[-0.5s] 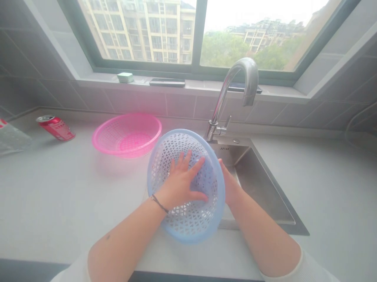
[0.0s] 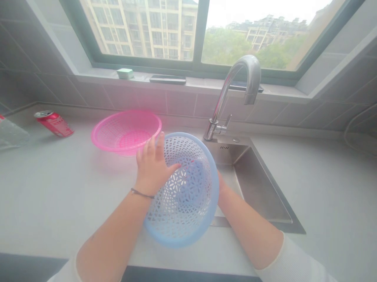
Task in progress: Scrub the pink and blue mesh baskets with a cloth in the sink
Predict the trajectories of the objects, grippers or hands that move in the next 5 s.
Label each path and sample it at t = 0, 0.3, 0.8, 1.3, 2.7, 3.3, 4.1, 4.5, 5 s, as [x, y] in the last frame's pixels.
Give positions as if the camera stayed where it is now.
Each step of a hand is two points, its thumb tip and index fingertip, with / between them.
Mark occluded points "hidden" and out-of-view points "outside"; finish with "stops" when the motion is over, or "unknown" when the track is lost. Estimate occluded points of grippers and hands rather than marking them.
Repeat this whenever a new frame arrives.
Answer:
blue mesh basket: [181, 190] [193, 184] [189, 162] [201, 168] [205, 160] [206, 162] [208, 164] [206, 162] [214, 170]
pale lavender cloth: [233, 162] [261, 147] [339, 105] [191, 175] [199, 172] [204, 155] [190, 169] [204, 161] [194, 163]
left hand: [178, 163]/[164, 135] [163, 154]/[161, 153] [171, 164]/[169, 145] [178, 173]/[179, 153] [190, 177]/[185, 149] [193, 179]/[182, 146] [191, 185]/[187, 148] [193, 181]/[185, 146] [194, 184]/[192, 151]

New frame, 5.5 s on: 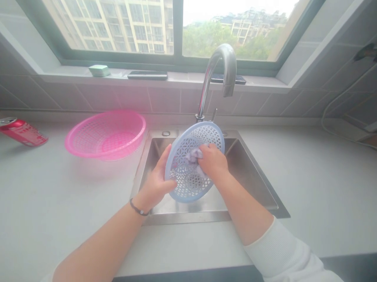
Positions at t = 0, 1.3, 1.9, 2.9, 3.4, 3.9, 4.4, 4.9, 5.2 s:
blue mesh basket: [194, 161] [202, 168] [205, 169] [202, 155] [196, 155] [195, 157] [194, 159] [196, 157] [197, 160]
pale lavender cloth: [195, 158] [186, 161] [202, 152] [185, 176] [204, 159] [191, 174] [194, 160] [179, 168] [194, 156]
left hand: [180, 181]/[170, 145] [182, 185]/[176, 151] [184, 195]/[178, 154] [180, 191]/[172, 149] [180, 191]/[172, 148] unknown
right hand: [202, 157]/[199, 153] [185, 164]/[181, 158] [199, 152]/[200, 143] [179, 180]/[173, 170] [206, 153]/[203, 149] [191, 168]/[184, 163] [199, 159]/[195, 153] [186, 170]/[179, 167] [199, 157]/[194, 151]

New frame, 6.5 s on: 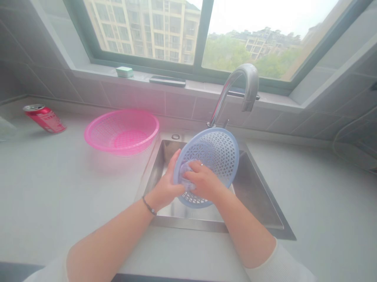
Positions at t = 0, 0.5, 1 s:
blue mesh basket: [207, 166] [214, 179] [199, 157]
pale lavender cloth: [187, 175] [213, 166] [185, 168]
left hand: [188, 189]/[181, 150] [187, 202]/[191, 158] [183, 178]/[176, 146]
right hand: [190, 180]/[183, 180] [215, 160]/[213, 157] [190, 179]/[184, 170]

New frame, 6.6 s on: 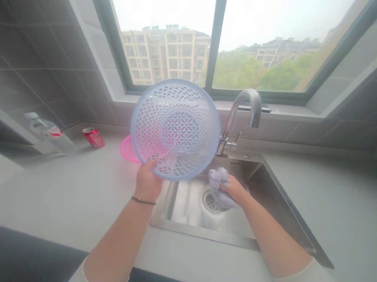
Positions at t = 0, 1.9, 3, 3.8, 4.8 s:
blue mesh basket: [176, 130] hidden [153, 142] hidden hidden
pink mesh basket: [138, 150] [138, 150] [137, 145] [120, 160] [163, 163]
pale lavender cloth: [221, 189] [219, 188] [220, 188] hidden [209, 192]

